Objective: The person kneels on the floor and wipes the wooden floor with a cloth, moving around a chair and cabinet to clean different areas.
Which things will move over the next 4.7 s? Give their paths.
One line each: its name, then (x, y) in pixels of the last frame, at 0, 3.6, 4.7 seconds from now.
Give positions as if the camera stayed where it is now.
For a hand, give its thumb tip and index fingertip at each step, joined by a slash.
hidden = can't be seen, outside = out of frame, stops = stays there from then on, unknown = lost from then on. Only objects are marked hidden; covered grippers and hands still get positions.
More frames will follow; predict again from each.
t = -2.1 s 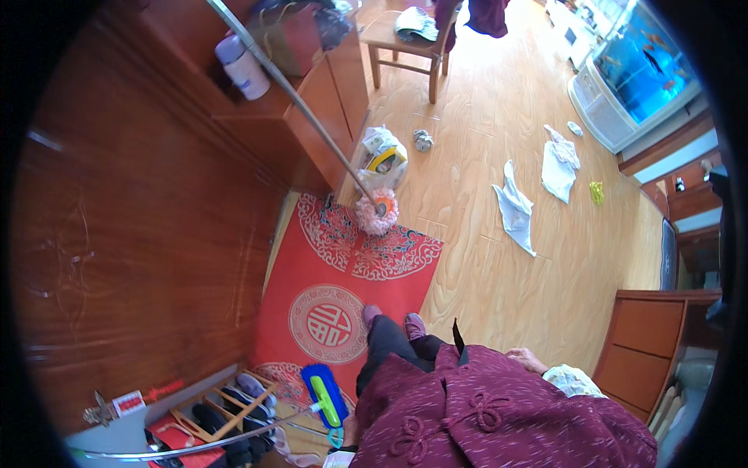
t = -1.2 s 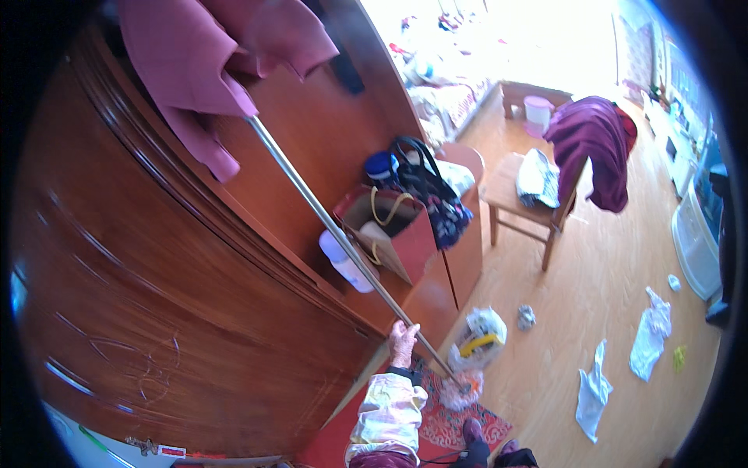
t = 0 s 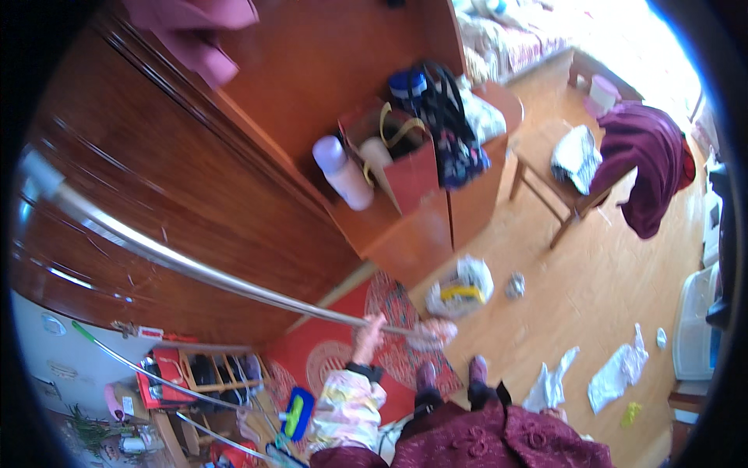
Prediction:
mop with metal handle and pink head: (306, 309) (385, 286) (385, 286)
left hand: (382, 315)/(382, 323) (335, 269)/(334, 273) (411, 318)/(406, 313)
right hand: (543, 412)/(540, 410) (500, 451)/(499, 451) (486, 429)/(491, 410)

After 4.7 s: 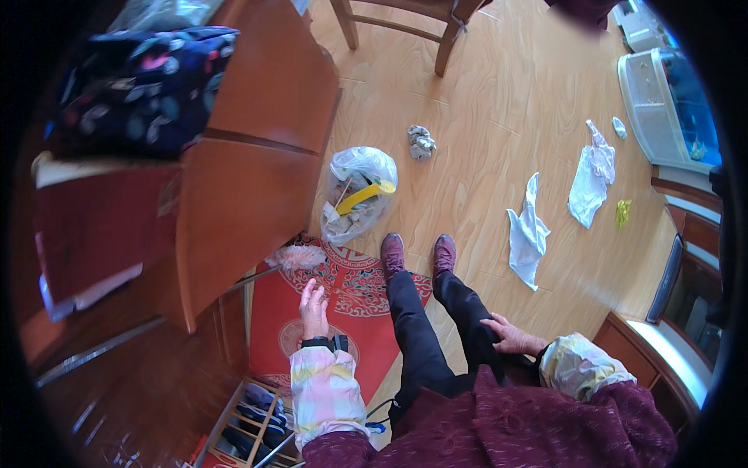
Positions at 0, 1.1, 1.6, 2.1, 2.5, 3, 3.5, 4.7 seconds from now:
clear plastic bag with yellow bottle inside: (358, 194) (362, 186) (366, 196) (344, 228) (333, 234) stops
left hand: (320, 287)/(312, 278) (335, 166)/(334, 172) (334, 222)/(332, 218) (306, 242)/(313, 243) (305, 248)/(310, 248) (349, 315)/(355, 304) (347, 361)/(348, 359) (463, 267)/(450, 268)
right hand: (488, 351)/(481, 321) (461, 353)/(457, 335) (455, 350)/(454, 333) (451, 347)/(450, 331) (452, 345)/(452, 330) (485, 366)/(481, 368) (459, 353)/(454, 349) (529, 331)/(520, 335)

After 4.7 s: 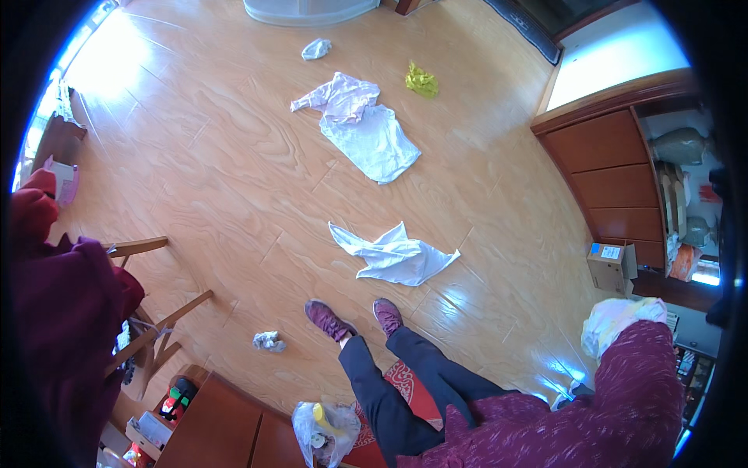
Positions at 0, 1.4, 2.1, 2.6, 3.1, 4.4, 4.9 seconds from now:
white cloth: (395, 256) (419, 309) (417, 198) (374, 122) (351, 131) (346, 148) (346, 148)
left hand: (352, 446)/(351, 446) (361, 376)/(358, 369) (342, 342)/(338, 342) (335, 316)/(327, 322) (313, 313)/(308, 304) (251, 280)/(253, 275) (264, 284)/(263, 282)
right hand: (468, 356)/(469, 358) (428, 308)/(438, 308) (446, 206)/(455, 204) (428, 139)/(416, 126) (395, 138)/(381, 130) (349, 138)/(350, 141) (281, 163)/(289, 163)

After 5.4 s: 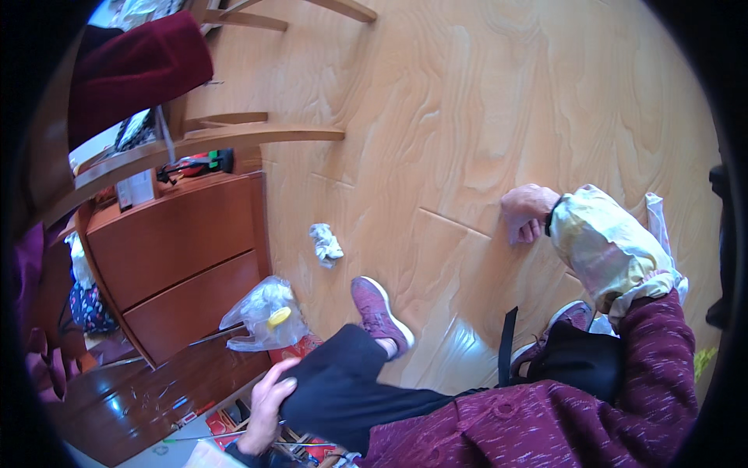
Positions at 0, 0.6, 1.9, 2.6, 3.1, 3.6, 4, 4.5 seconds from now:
crumpled grey-white rag: (326, 245) (326, 245) (268, 216) (323, 164) (345, 97) (342, 175) (344, 106) (333, 155)
left hand: (292, 373)/(306, 361) (318, 292)/(318, 279) (244, 214)/(245, 213) (336, 201)/(317, 169) (344, 121)/(339, 102) (333, 196)/(334, 183) (346, 128)/(348, 119) (329, 164)/(327, 153)
right hand: (518, 240)/(527, 242) (588, 248)/(599, 251) (420, 190)/(410, 163) (428, 199)/(409, 129) (425, 203)/(408, 130) (425, 202)/(407, 130) (425, 203)/(408, 129) (430, 203)/(413, 128)

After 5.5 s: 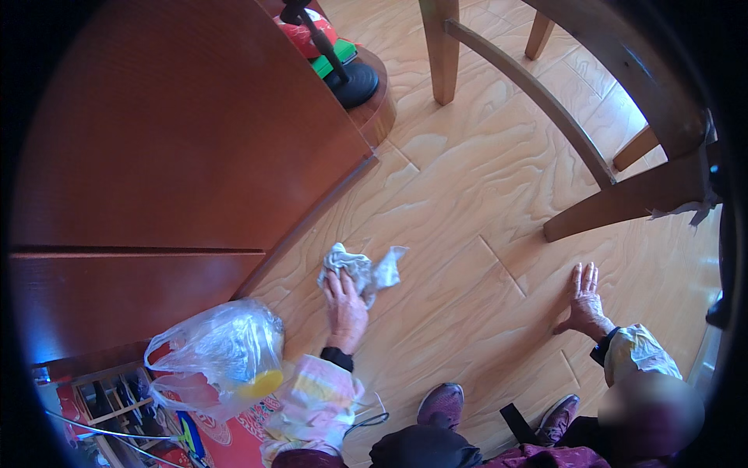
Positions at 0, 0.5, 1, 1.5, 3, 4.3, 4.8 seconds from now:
crumpled grey-white rag: (354, 269) (392, 201) (294, 272) (415, 183) (327, 302) (432, 190) (482, 223)
left hand: (363, 291)/(345, 265) (381, 216)/(381, 195) (303, 284)/(291, 274) (419, 210)/(408, 189) (343, 326)/(336, 305) (435, 222)/(440, 199) (458, 249)/(480, 233)

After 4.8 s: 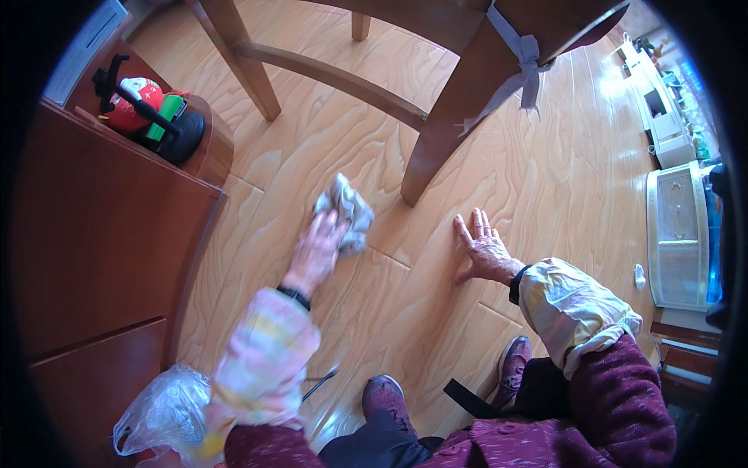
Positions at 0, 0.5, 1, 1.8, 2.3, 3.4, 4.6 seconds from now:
crumpled grey-white rag: (344, 213) (349, 242) (382, 159) (385, 168) (276, 175) (353, 145) (338, 136)
left hand: (330, 247)/(345, 224) (334, 264)/(348, 246) (376, 182)/(382, 164) (377, 189)/(390, 167) (285, 195)/(273, 177) (346, 167)/(344, 145) (329, 142)/(339, 127)

